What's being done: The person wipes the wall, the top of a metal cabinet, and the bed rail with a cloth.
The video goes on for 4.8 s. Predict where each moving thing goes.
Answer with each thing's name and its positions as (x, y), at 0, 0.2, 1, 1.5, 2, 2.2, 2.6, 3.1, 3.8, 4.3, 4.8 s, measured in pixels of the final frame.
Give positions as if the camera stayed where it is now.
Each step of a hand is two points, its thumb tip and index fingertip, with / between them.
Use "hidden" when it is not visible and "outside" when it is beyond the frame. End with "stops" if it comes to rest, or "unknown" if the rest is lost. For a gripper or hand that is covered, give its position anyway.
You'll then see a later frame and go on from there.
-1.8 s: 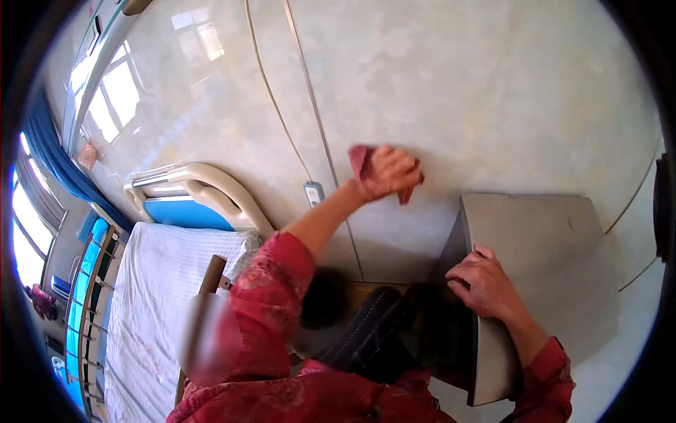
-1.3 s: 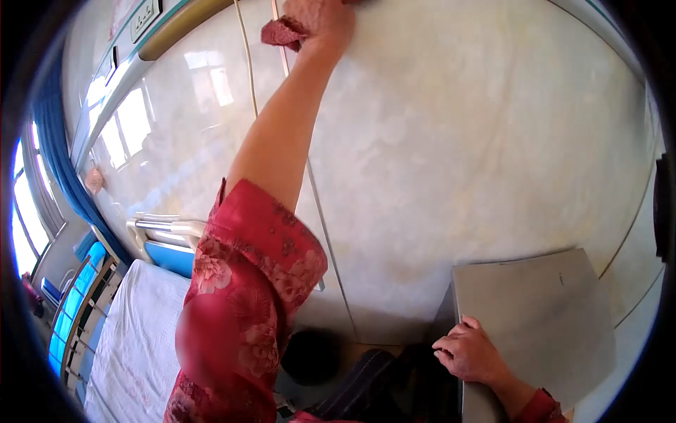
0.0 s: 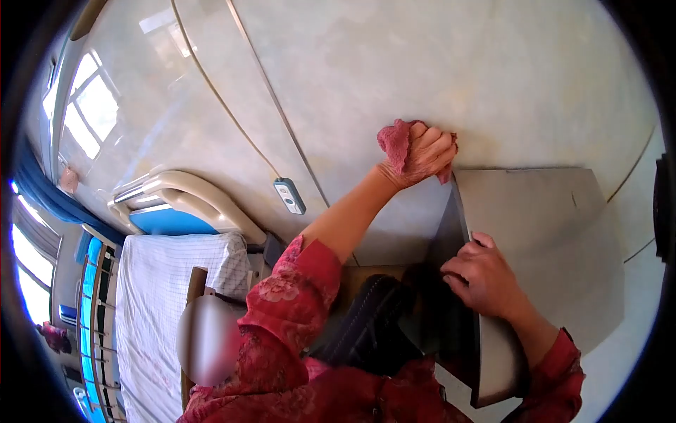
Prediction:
red cleaning cloth: (407, 146) (397, 176) (374, 70) (374, 147) (421, 148) (450, 118) (419, 165) (406, 207) (347, 220) (365, 186) (316, 227)
left hand: (442, 160)/(449, 150) (416, 197)/(422, 187) (424, 57)/(422, 46) (414, 145)/(416, 144) (453, 172)/(459, 161) (486, 138)/(490, 133) (446, 169)/(452, 164) (424, 211)/(434, 201) (364, 223)/(372, 216) (372, 183)/(384, 172) (330, 227)/(338, 217)

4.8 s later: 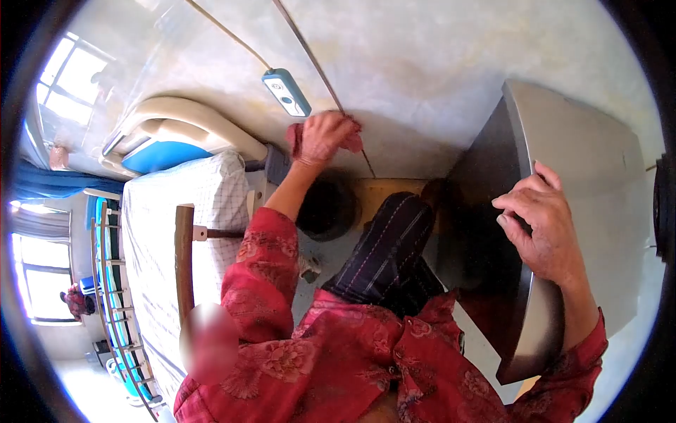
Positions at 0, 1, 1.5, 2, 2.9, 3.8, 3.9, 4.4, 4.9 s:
red cleaning cloth: (325, 136) hidden hidden (171, 8) (231, 107) (385, 146) (387, 144) (348, 51) hidden

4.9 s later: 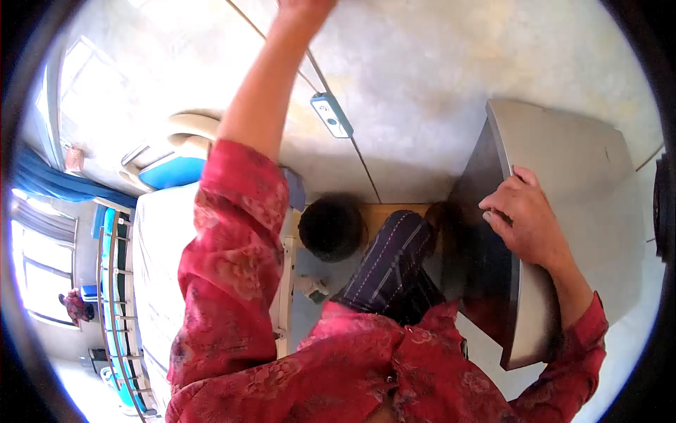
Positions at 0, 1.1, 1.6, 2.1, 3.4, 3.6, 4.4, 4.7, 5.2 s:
red cleaning cloth: hidden hidden hidden (418, 101) (403, 131) (400, 137) (509, 54) (488, 81) (466, 95)

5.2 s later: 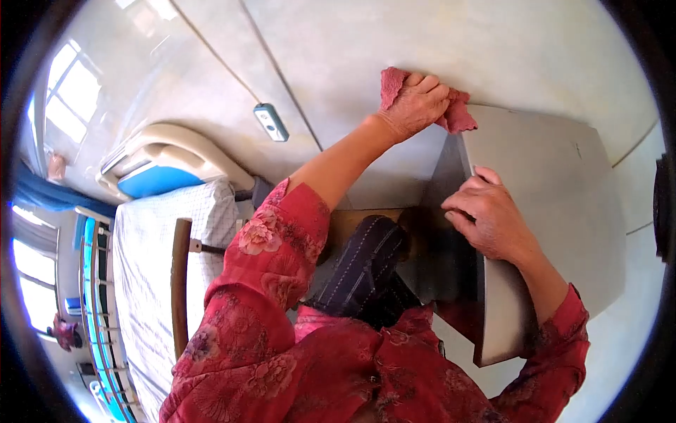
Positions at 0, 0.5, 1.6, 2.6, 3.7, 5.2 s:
red cleaning cloth: (425, 99) (318, 161) (334, 155) (333, 179) (324, 168) (382, 163)
left hand: (433, 107)/(444, 103) (323, 165)/(336, 154) (326, 148)/(314, 151) (322, 164)/(317, 162) (316, 153)/(314, 152) (393, 169)/(397, 163)
right hand: (449, 216)/(450, 212) (447, 213)/(444, 207) (442, 212)/(437, 205) (441, 212)/(434, 204) (442, 212)/(436, 204) (446, 211)/(447, 205)

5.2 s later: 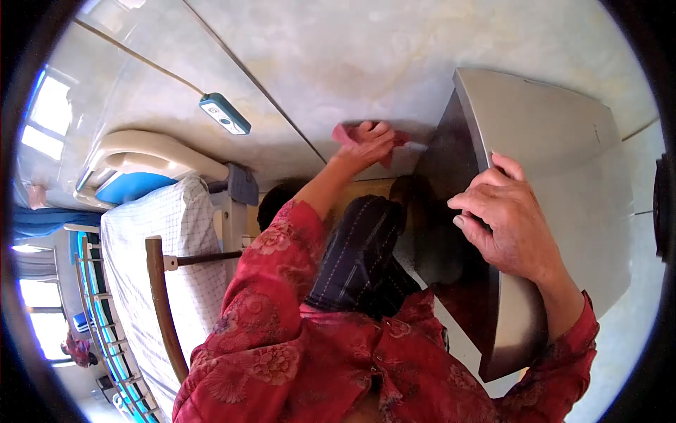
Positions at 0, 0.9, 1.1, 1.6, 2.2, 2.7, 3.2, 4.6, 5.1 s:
red cleaning cloth: (370, 140) (321, 158) (248, 153) (187, 91) (250, 104) (207, 117) (187, 119) hidden hidden
left hand: (384, 146)/(387, 139) (316, 155)/(320, 145) (243, 159)/(243, 139) (191, 86)/(179, 73) (240, 105)/(234, 92) (201, 121)/(197, 104) (174, 117)/(165, 107) unknown
right hand: (459, 217)/(460, 211) (461, 219)/(458, 213) (456, 221)/(453, 213) (451, 222)/(445, 214) (454, 220)/(448, 214) (454, 223)/(448, 214) (451, 224)/(448, 215) (458, 219)/(455, 212) (453, 225)/(450, 215)

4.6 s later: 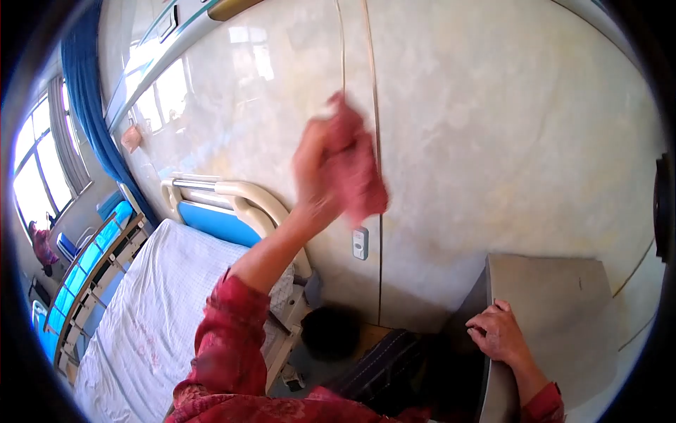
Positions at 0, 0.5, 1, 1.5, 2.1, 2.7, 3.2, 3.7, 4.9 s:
red cleaning cloth: (354, 161) (434, 92) (286, 69) (294, 103) (291, 104) (285, 96) (283, 105) (282, 74) (326, 221)
left hand: (347, 139)/(340, 128) (430, 91)/(432, 66) (275, 72)/(269, 51) (285, 109)/(279, 85) (284, 109)/(272, 79) (280, 99)/(270, 69) (276, 104)/(276, 76) (265, 79)/(264, 63) (318, 221)/(323, 208)

